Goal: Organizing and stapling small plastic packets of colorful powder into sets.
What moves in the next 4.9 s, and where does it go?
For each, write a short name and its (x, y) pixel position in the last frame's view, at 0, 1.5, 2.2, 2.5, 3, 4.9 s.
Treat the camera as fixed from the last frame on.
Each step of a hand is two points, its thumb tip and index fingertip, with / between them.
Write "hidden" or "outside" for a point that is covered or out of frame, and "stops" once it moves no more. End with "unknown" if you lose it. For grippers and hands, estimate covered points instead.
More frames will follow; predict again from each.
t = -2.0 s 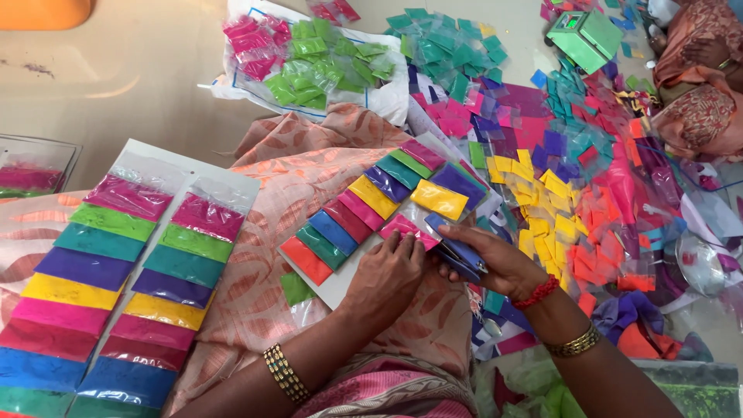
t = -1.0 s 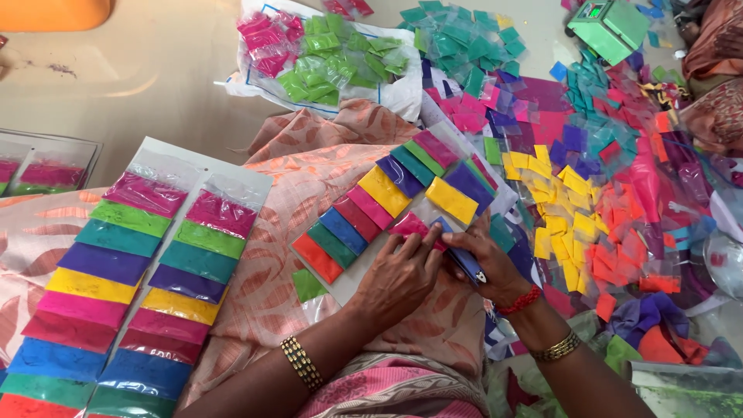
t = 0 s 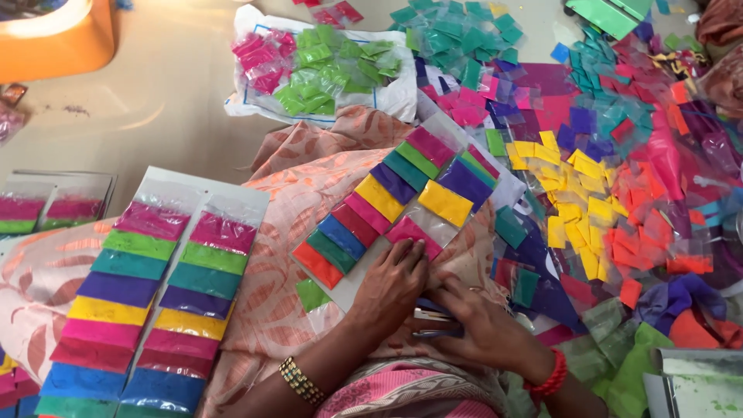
blue stapler: (435, 317) (455, 330) stops
partly filled card of powder packets: (395, 209) (404, 215) (416, 206) (412, 205) (403, 206) hidden
pink powder packet: (414, 236) (423, 234) (437, 239) stops
left hand: (418, 285)/(421, 255) (427, 281)/(436, 252) (422, 284)/(429, 259) (421, 284)/(428, 261) (431, 287)/(430, 274) unknown
right hand: (432, 344)/(418, 299) (483, 197)/(484, 196) (494, 204)/(490, 201) (502, 211)/(496, 205) (463, 172)/(460, 156) (327, 33)/(352, 19)

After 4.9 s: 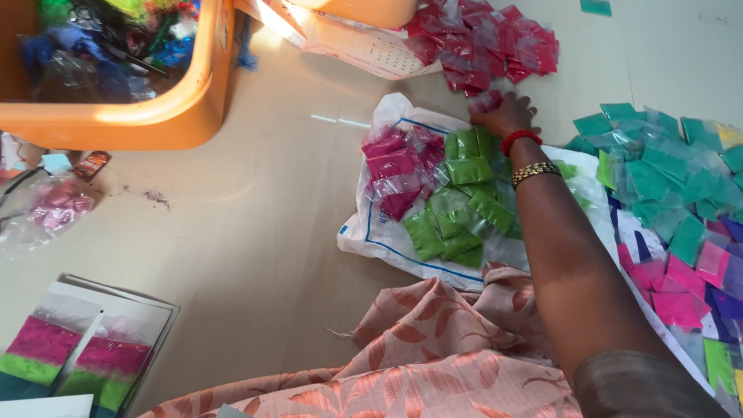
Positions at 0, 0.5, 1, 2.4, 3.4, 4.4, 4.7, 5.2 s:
small bunch of dark red packets: (486, 102) (561, 92) outside outside stops
right hand: (467, 119)/(504, 101) (544, 102)/(542, 101) outside outside outside outside outside outside

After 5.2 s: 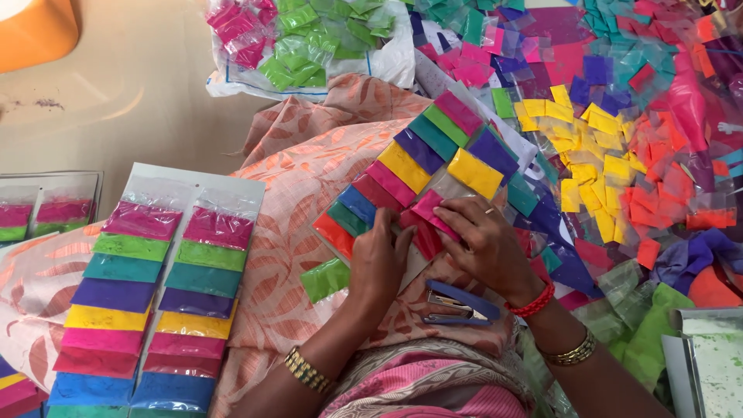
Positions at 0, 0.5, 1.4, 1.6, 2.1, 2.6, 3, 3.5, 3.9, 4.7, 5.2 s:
dark red powder packet: (423, 233) (422, 234) (419, 229) (419, 228) (420, 234) (420, 234) (417, 236) (418, 234) (418, 234) (412, 232) (399, 223)
left hand: (412, 230)/(394, 222) (421, 261)/(407, 225) (423, 260)/(406, 221) (423, 260)/(410, 221) (425, 257)/(411, 220) (426, 257)/(410, 221) (425, 257)/(407, 221) (427, 258)/(407, 223) (428, 259)/(407, 225) (420, 263)/(404, 236) (423, 273)/(418, 233)
right hand: (441, 236)/(436, 209) (448, 249)/(443, 206) (467, 221)/(459, 202) (458, 231)/(449, 211) (453, 249)/(436, 223) (451, 247)/(435, 221) (453, 248)/(435, 223) (451, 250)/(439, 223) (453, 247)/(439, 223) stops

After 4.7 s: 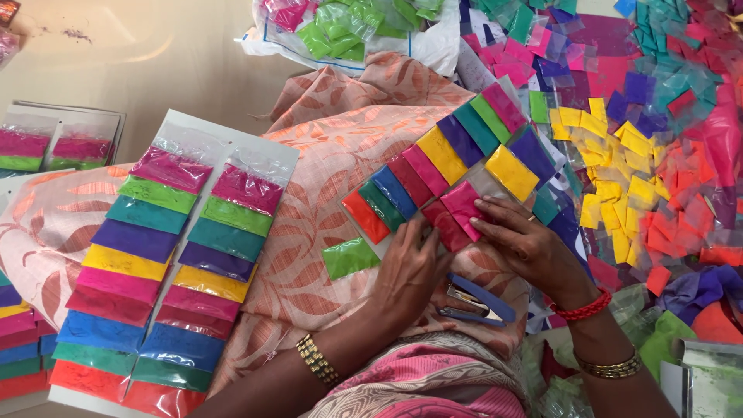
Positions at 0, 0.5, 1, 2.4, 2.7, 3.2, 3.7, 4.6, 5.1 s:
blue stapler: (477, 302) (477, 302) (477, 302) (477, 302) (477, 302) (475, 293) (514, 253) (503, 232) (499, 227)
pink powder packet: (466, 208) (460, 208) (459, 201) (497, 176) stops
dark red powder packet: (446, 225) (435, 214) (441, 218) (447, 214) (451, 213) stops
left hand: (450, 257)/(437, 227) (452, 267)/(454, 226) (451, 262)/(453, 233) (460, 274)/(461, 231) (455, 254)/(457, 228) (452, 252)/(454, 235) (454, 243)/(455, 232) (457, 245)/(459, 219) (462, 248)/(461, 221)
right hand: (486, 245)/(471, 221) (486, 244)/(471, 220) (492, 228)/(480, 201) (489, 243)/(474, 219) (496, 246)/(484, 221) (469, 316)/(476, 260) (517, 240)/(503, 248) (498, 216)/(490, 243) (493, 212)/(494, 232)

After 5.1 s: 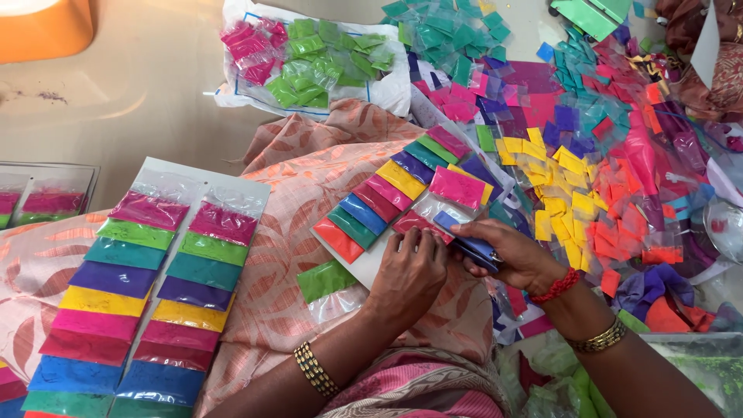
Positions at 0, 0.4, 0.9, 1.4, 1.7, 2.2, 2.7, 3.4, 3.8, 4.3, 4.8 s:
blue stapler: (467, 240) (466, 246) (465, 251) (488, 281) (443, 322) (438, 324) (451, 318) stops
blue powder packet: hidden hidden hidden hidden hidden hidden hidden (515, 238) (529, 221) (435, 255) (446, 285)
left hand: (434, 263)/(431, 237) (437, 262)/(437, 242) (435, 266)/(432, 254) (431, 266)/(433, 246) (427, 264)/(426, 252) (426, 269)/(423, 252) (421, 274)/(424, 250) (422, 281)/(426, 243) (423, 274)/(430, 245) (442, 251)/(437, 244) (436, 266)/(438, 273)
right hand: (459, 227)/(462, 246) (460, 231)/(464, 251) (459, 234)/(459, 248) (486, 287)/(469, 272) (441, 342)/(429, 294) (430, 339)/(423, 297) (499, 257)/(503, 239) (537, 241)/(534, 236) (540, 236)/(551, 217) (461, 259)/(459, 245) (459, 257)/(448, 254)

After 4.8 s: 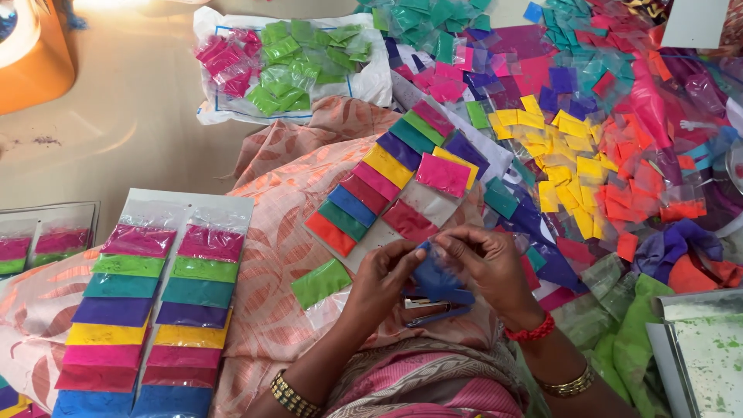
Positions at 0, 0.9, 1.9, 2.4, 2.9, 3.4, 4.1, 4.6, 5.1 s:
dark red powder packet: (410, 222) (427, 201) (406, 214) stops
blue powder packet: (435, 271) (395, 249) (397, 235) stops
left hand: (422, 253)/(427, 260) (386, 249)/(375, 232) (409, 281)/(409, 249) (404, 277)/(403, 245) (402, 276)/(402, 244) (405, 278)/(403, 241) (403, 286)/(400, 268) (414, 283)/(407, 245) (401, 276)/(401, 243)
right hand: (444, 241)/(434, 240) (447, 218)/(433, 199) (427, 253)/(407, 226) stops

